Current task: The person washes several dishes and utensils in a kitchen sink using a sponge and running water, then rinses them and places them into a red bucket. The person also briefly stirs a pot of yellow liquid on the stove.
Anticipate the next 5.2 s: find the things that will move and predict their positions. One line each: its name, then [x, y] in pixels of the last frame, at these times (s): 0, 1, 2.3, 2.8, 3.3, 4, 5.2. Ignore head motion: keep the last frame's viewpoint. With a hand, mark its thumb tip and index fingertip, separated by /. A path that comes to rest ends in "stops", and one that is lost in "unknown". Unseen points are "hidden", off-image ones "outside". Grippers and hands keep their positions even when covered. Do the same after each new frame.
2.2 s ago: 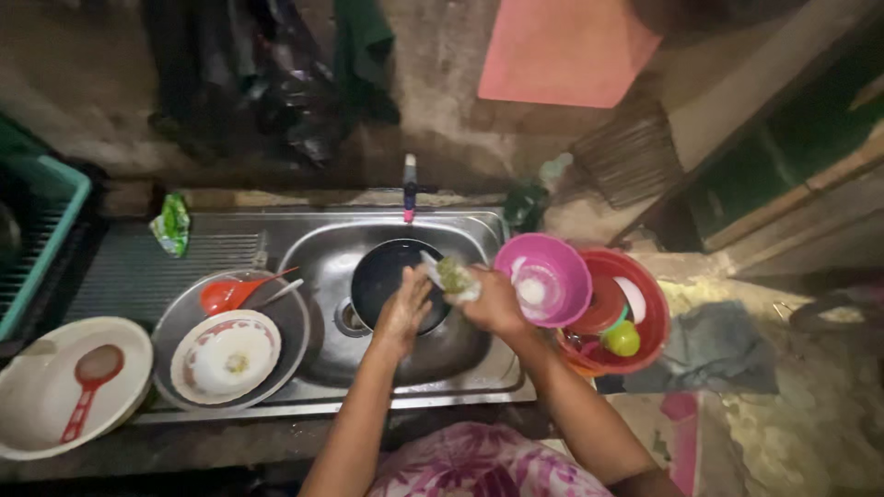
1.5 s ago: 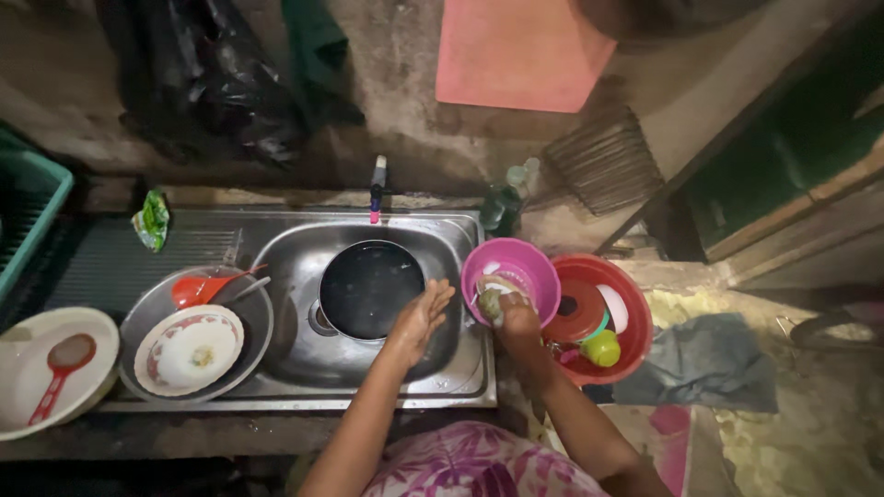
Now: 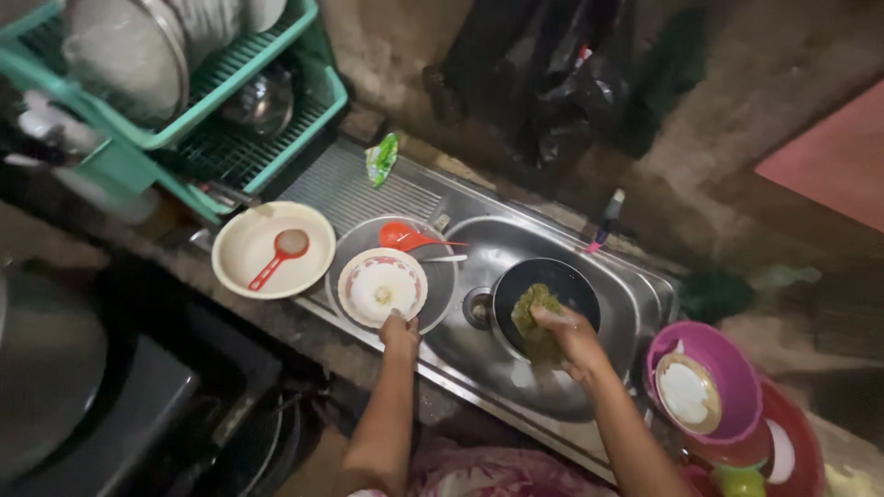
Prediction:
green scouring sponge: [537, 320] [706, 335] [715, 366] stops
white floral-rimmed bowl: [383, 287] [441, 243] [478, 307] [492, 317] [490, 315] [482, 321] [464, 321]
left hand: [395, 306]/[394, 309] [430, 284]/[423, 270] [445, 312]/[422, 294] [459, 329]/[445, 302] [458, 329]/[444, 303] [450, 329]/[443, 307] [412, 333]/[415, 307]
right hand: [538, 308]/[529, 308] [695, 338]/[707, 344] [514, 314]/[510, 311] [514, 304]/[497, 296] [541, 317]/[543, 311] [531, 319]/[530, 315] [455, 282]/[460, 274]

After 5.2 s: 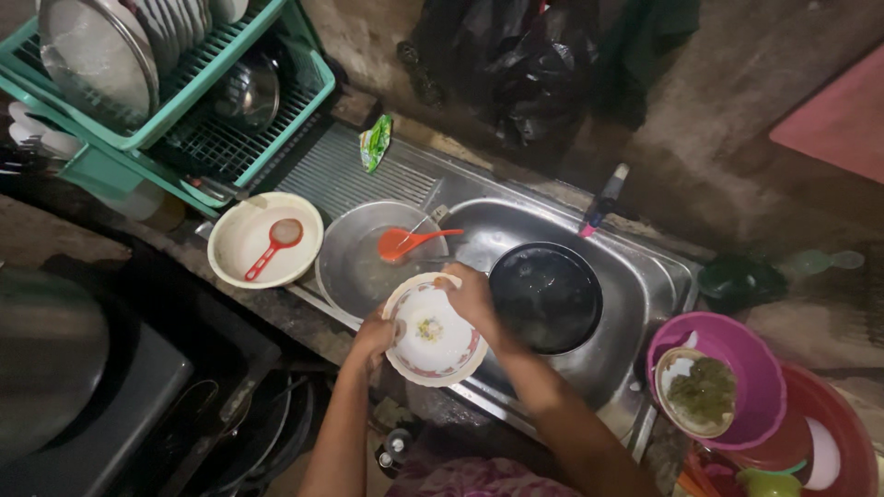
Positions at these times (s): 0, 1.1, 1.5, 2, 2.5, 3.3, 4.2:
green scouring sponge: [703, 392] [703, 392] [703, 392] [703, 392] [707, 364] [557, 325] [577, 314]
white floral-rimmed bowl: [434, 329] [437, 324] [433, 316] [504, 301] [570, 321] [578, 318] [567, 333]
left hand: [397, 331]/[403, 303] [415, 327]/[413, 305] [426, 316]/[405, 279] [473, 319]/[468, 280] [542, 339]/[533, 301] [531, 311]/[535, 294] [528, 322]/[533, 301]
right hand: [438, 281]/[444, 272] [440, 313]/[432, 307] [456, 332]/[447, 323] [616, 317]/[614, 310] [688, 349]/[699, 340] [546, 330]/[545, 300] [562, 294]/[578, 251]

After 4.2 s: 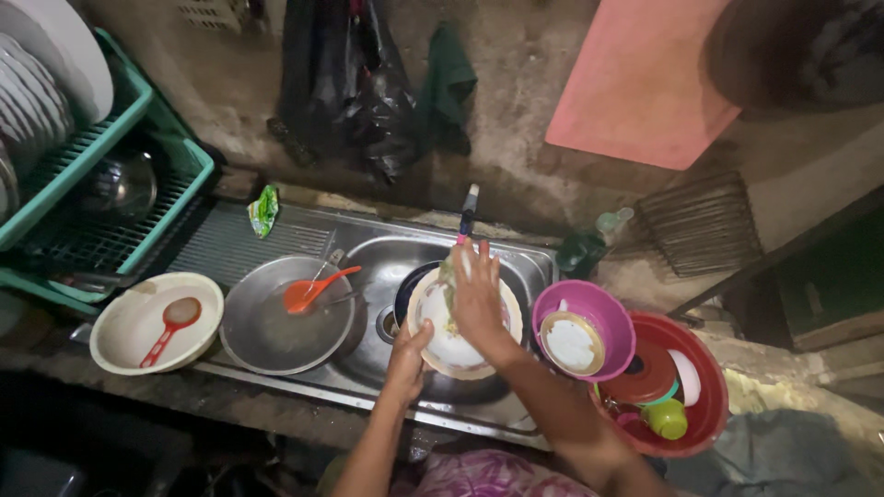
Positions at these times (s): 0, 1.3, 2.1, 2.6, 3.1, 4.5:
green scouring sponge: [450, 280] [416, 289] [398, 340] [493, 257] [394, 300] [432, 324]
white floral-rimmed bowl: [466, 322] [447, 314] [437, 305] [453, 314] [438, 300] [405, 295]
left hand: [429, 320]/[432, 304] [402, 305]/[413, 297] [374, 295]/[405, 292] [394, 302]/[410, 295] [415, 295]/[420, 280] [342, 280]/[366, 271]
right hand: [451, 288]/[453, 248] [441, 313]/[412, 281] [417, 371]/[399, 320] [485, 259]/[485, 245] [405, 324]/[394, 285] [423, 330]/[431, 299]

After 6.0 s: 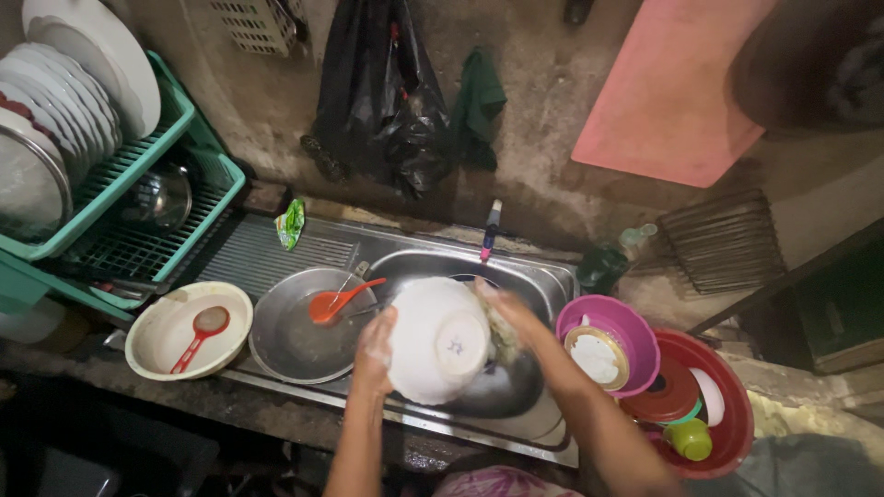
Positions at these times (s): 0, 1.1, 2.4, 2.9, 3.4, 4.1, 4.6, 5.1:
green scouring sponge: [500, 331] [622, 312] [610, 336] [598, 321] [455, 320] [436, 319] [434, 311] [389, 273]
white floral-rimmed bowl: [437, 340] [582, 322] [612, 316] [612, 338] stops
orange rice paddle: [336, 301] [336, 301] [336, 301] [336, 301] [336, 301] [339, 310] [355, 293] [402, 326]
left hand: [389, 312]/[409, 306] [546, 331]/[546, 307] [574, 324]/[563, 314] [504, 319]/[503, 309] [372, 316]/[370, 308] [363, 286]/[368, 284] [351, 293]/[356, 295] [397, 306]/[401, 313]
right hand: [481, 288]/[474, 300] [631, 327]/[611, 305] [619, 316]/[601, 314] [615, 303]/[595, 301] [460, 293]/[443, 303] [438, 291]/[421, 297] [439, 282]/[421, 287] [404, 286]/[389, 263]

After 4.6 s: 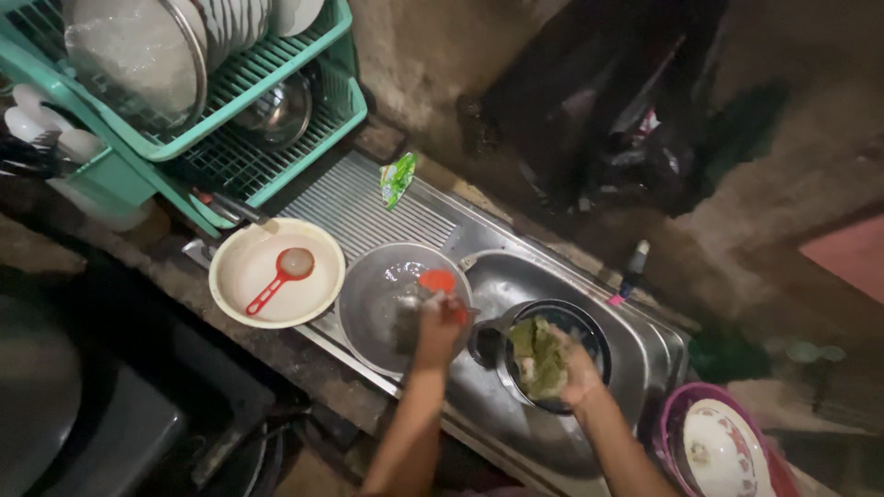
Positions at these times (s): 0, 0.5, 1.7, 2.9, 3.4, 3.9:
green scouring sponge: [539, 356] [519, 310] [575, 410] [539, 359] [555, 339] [576, 367]
orange rice paddle: [441, 289] [509, 369] [541, 342] [546, 316] [546, 325] [538, 362]
left hand: [441, 291]/[445, 296] [514, 348]/[517, 359] [518, 381]/[515, 346] [520, 381]/[539, 350] [521, 371]/[531, 358] [507, 377]/[512, 365]
right hand: [555, 327]/[531, 323] [530, 330]/[525, 300] [582, 404]/[572, 340] [536, 349]/[549, 310] [559, 337]/[573, 305] [567, 357]/[563, 335]

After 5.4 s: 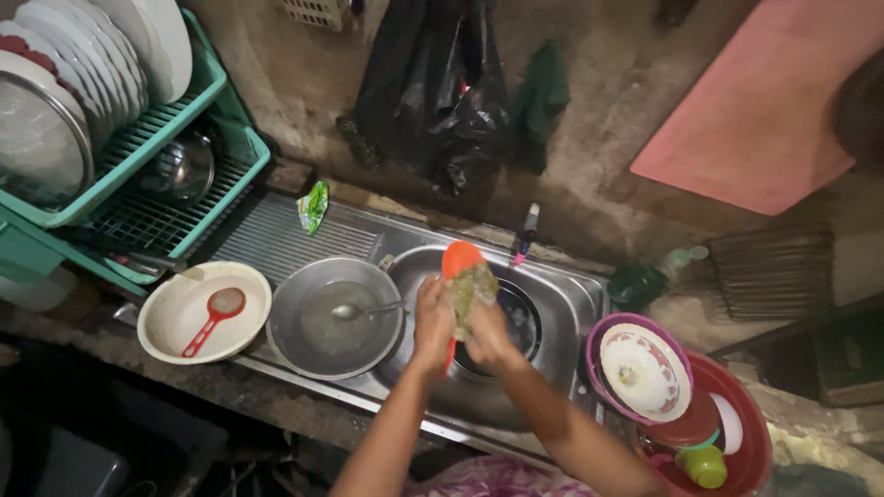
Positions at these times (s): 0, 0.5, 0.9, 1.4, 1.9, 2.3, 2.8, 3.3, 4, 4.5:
green scouring sponge: [472, 294] [452, 337] [488, 361] [612, 383] [568, 347] [494, 327] [455, 326] [464, 322] [463, 280] [496, 299]
orange rice paddle: [459, 273] [432, 277] [482, 281] [651, 389] [623, 332] stops
metal spoon: [362, 309] [362, 309] [362, 309] [362, 309] [362, 309] [362, 309] [346, 289] [352, 281] [444, 269] [501, 256]
left hand: [446, 288]/[450, 279] [418, 248]/[424, 249] [459, 253]/[468, 253] [511, 312]/[512, 308] [480, 309]/[485, 308] [412, 313]/[416, 308] [396, 310]/[387, 305] [382, 304]/[375, 299] [449, 316]/[453, 316] [471, 317]/[474, 319]
right hand: [464, 291]/[460, 282] [450, 331]/[445, 317] [489, 351]/[480, 343] [585, 373]/[592, 359] [542, 358]/[543, 338] [495, 336]/[482, 329] [458, 321]/[458, 300] [466, 321]/[460, 302] [476, 262]/[458, 264] [499, 282]/[488, 283]

